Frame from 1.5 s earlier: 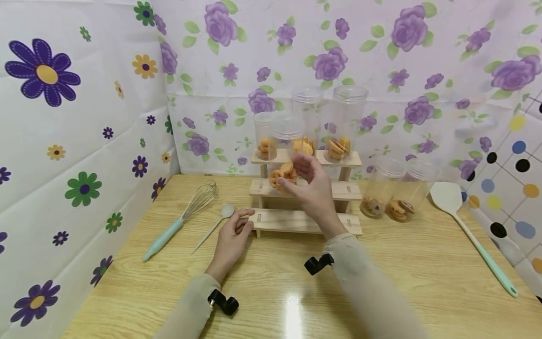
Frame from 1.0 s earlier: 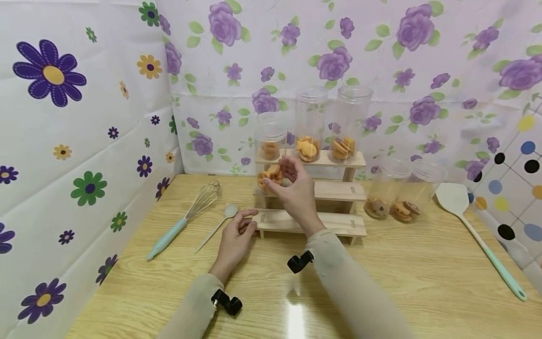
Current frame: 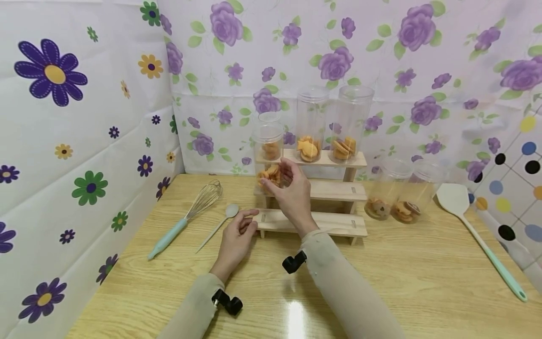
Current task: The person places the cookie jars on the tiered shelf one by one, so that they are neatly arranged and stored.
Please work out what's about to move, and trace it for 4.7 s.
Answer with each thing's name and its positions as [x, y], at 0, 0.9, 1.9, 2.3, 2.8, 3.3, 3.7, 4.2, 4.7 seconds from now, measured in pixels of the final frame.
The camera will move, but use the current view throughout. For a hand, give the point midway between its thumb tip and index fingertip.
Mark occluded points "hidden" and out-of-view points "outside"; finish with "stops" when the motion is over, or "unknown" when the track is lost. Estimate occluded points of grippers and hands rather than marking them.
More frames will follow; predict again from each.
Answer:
clear jar of chocolate-striped and golden cookies: [417, 192] [417, 192] [417, 192] [417, 192] [417, 192] [417, 191] [419, 192] [445, 177] [460, 157]
right hand: [268, 168] [310, 166] [436, 163] [433, 179] [419, 191] [408, 197] [409, 197] [428, 185] [438, 169]

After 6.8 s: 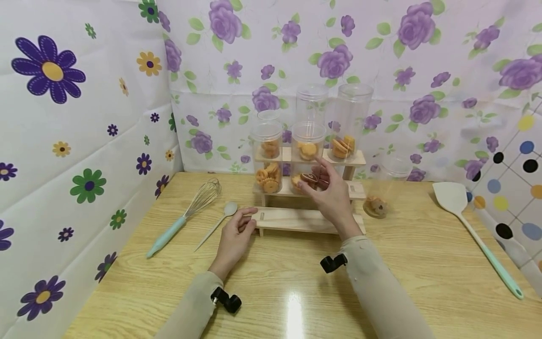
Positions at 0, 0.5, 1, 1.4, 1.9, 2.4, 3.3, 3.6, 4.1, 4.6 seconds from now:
clear jar of chocolate chip cookies: [386, 187] [386, 187] [386, 187] [386, 187] [386, 187] [386, 187] [387, 187] [387, 186] [403, 172] [405, 158]
right hand: [302, 169] [314, 171] [349, 165] [399, 157] [398, 172] [386, 186] [380, 192] [381, 190] [392, 180] [392, 170]

